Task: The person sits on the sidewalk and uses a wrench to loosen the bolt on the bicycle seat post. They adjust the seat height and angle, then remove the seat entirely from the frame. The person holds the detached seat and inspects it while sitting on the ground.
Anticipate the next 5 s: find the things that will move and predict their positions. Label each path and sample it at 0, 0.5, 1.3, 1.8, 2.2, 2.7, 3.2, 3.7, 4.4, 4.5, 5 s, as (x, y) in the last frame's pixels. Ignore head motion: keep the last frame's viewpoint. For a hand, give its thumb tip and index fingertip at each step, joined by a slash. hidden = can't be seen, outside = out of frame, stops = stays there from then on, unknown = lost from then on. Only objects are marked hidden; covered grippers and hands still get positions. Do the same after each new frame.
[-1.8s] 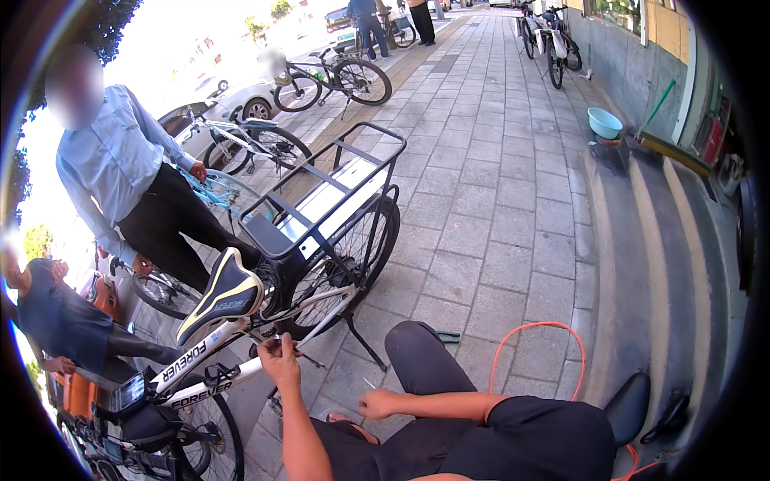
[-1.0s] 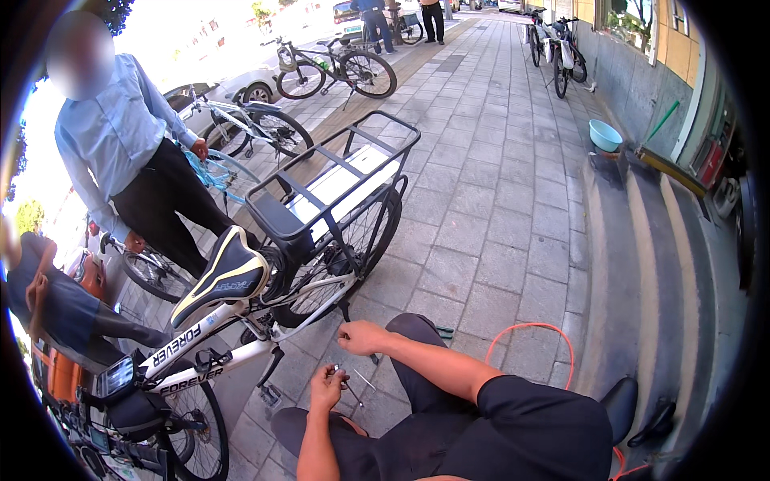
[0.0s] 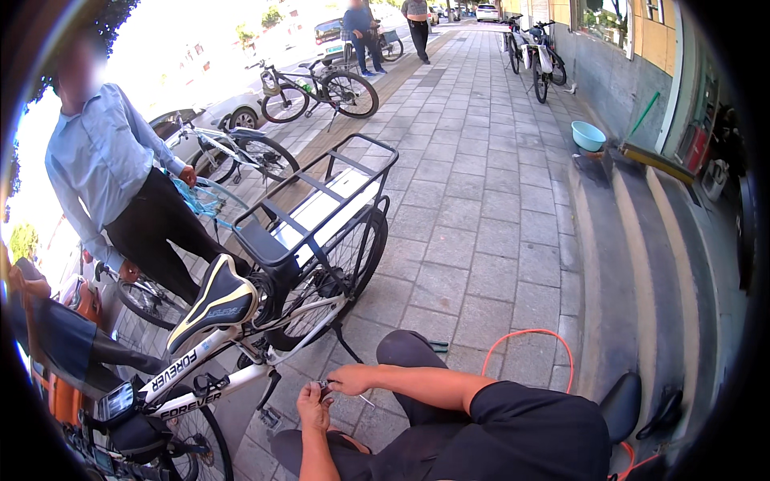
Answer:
metal socket wrench: (327, 386) (330, 387) (328, 372) (330, 376) (330, 374) (318, 371) (326, 377) (332, 392) (332, 398) stops
left hand: (314, 384)/(317, 386) (320, 387)/(322, 389) (340, 390)/(346, 389) (421, 432)/(422, 432) (420, 433)/(421, 436) (381, 414)/(386, 417) (328, 392)/(338, 393) (326, 392)/(330, 392) (328, 394)/(331, 395) stops
right hand: (330, 390)/(331, 385) (331, 389)/(331, 384) (333, 376)/(333, 370) (332, 381)/(334, 377) (331, 378)/(332, 374) (321, 375)/(319, 370) (324, 378)/(333, 373) (333, 387)/(335, 382) (335, 391)/(338, 385) stops

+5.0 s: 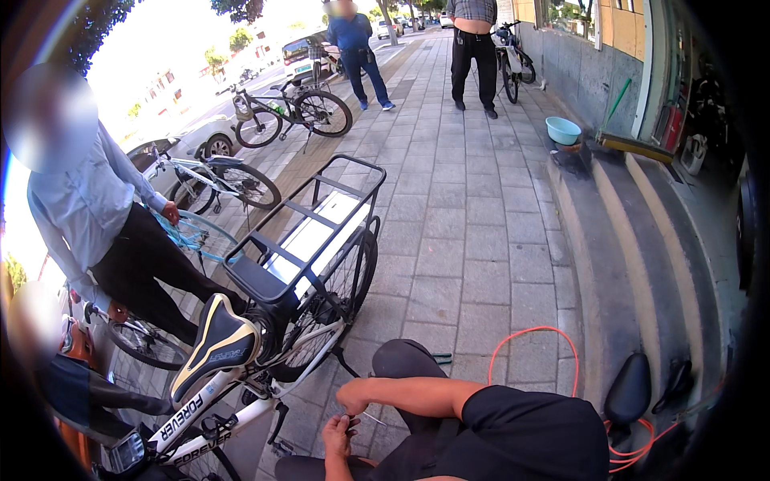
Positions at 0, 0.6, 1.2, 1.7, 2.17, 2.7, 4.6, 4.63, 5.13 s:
metal socket wrench: (350, 420) (356, 421) (359, 415) (363, 424) (367, 423) (364, 423) (327, 400) (325, 401) (332, 413)
left hand: (346, 417)/(347, 417) (355, 420)/(357, 419) (366, 418)/(366, 414) (372, 424)/(371, 422) (377, 420)/(376, 419) (376, 424)/(375, 424) (308, 424)/(313, 419) stops
right hand: (351, 414)/(353, 406) (361, 414)/(358, 409) (364, 412)/(363, 407) (366, 418)/(364, 412) (369, 417)/(367, 409) (368, 422)/(368, 413) (348, 388)/(336, 380) (347, 388)/(335, 380) (335, 395)/(344, 405)

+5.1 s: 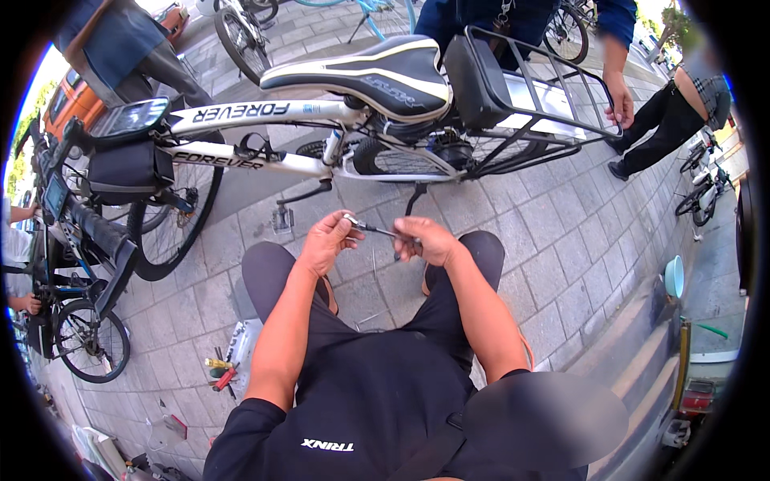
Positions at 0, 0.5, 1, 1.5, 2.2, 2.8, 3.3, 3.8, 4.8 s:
metal socket wrench: (378, 231) (380, 230) (372, 147) (377, 132) hidden hidden hidden (371, 142) (364, 154)
left hand: (346, 220)/(354, 216) (359, 209)/(366, 188) (364, 118)/(337, 78) (375, 109)/(348, 100) (379, 110)/(353, 99) (375, 114)/(350, 90) (373, 110)/(346, 96) (367, 110)/(348, 98) (369, 111)/(356, 108)
right hand: (399, 220)/(392, 235) (377, 208)/(361, 222) (379, 115)/(370, 119) (382, 114)/(375, 119) (390, 118)/(389, 115) (384, 123)/(376, 152) (379, 121)/(370, 149) (383, 116)/(377, 146) (375, 117)/(359, 150)

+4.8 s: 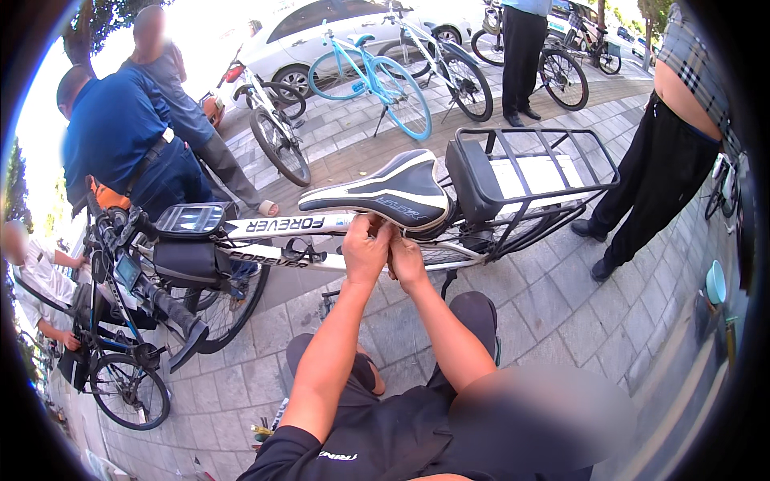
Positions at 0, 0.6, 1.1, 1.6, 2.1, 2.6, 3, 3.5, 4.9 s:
left hand: (390, 223)/(379, 221) (390, 223)/(381, 220) (389, 223)/(377, 221) (386, 219)/(371, 180) (389, 221)/(386, 165) (397, 223)/(388, 167) (396, 219)/(386, 168) (390, 217)/(383, 168) (387, 222)/(379, 171)
right hand: (397, 226)/(387, 255) (400, 229)/(395, 258) (392, 232)/(374, 258) (397, 228)/(380, 254) (403, 225)/(400, 253) (412, 220)/(407, 250) (405, 221)/(394, 248) (402, 226)/(395, 249) (403, 233)/(389, 247)

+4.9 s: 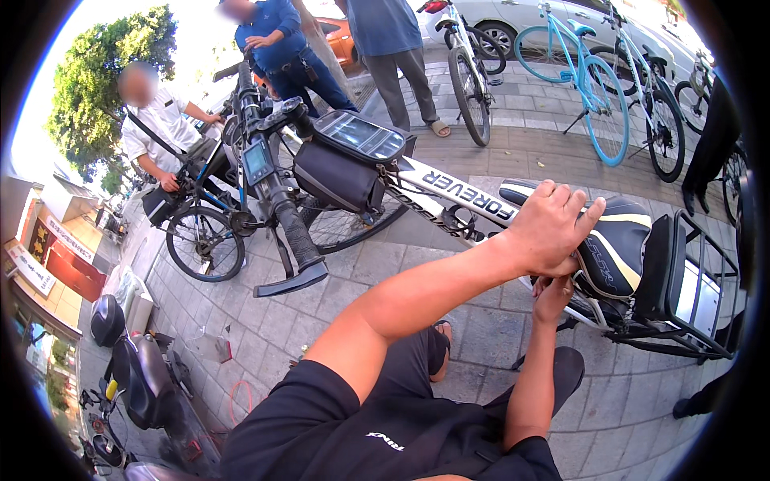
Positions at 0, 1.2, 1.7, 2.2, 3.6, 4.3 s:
metal socket wrench: (544, 284) (555, 283) (571, 285) (557, 280) hidden hidden
left hand: (572, 255)/(597, 200) (568, 239)/(602, 197) (562, 236)/(582, 222) (578, 243)/(599, 196) (573, 253)/(576, 209) (570, 248)/(583, 193)
right hand: (569, 266)/(548, 269) (589, 259)/(566, 262) (598, 274)/(571, 272) (589, 255)/(567, 258) (537, 263)/(527, 270) (530, 249)/(525, 264)

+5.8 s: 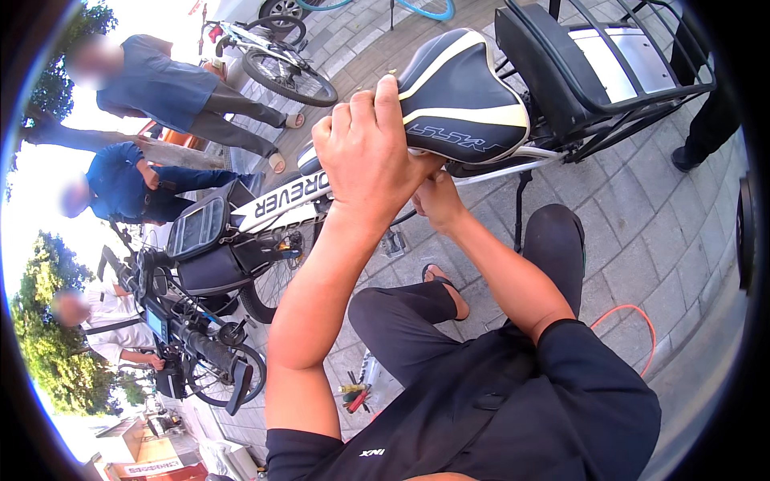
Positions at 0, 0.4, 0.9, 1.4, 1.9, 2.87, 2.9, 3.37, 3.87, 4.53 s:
metal socket wrench: hidden hidden hidden (440, 175) hidden hidden hidden (460, 205) (490, 202) (474, 289)
left hand: (431, 149)/(391, 80) (434, 147)/(394, 82) (428, 157)/(401, 95) (433, 143)/(390, 79) (439, 140)/(405, 74) (432, 147)/(394, 85) (431, 147)/(392, 84) (443, 235)/(414, 204) (461, 284)/(457, 265) (453, 289)/(463, 274)
right hand: (406, 182)/(406, 189) (409, 180)/(412, 197) (381, 180)/(377, 192) (411, 172)/(413, 188) (411, 179)/(418, 197) (436, 152)/(431, 167) (444, 146)/(438, 162) (465, 116)/(431, 126) (471, 154)/(463, 177) (458, 272)/(464, 288)

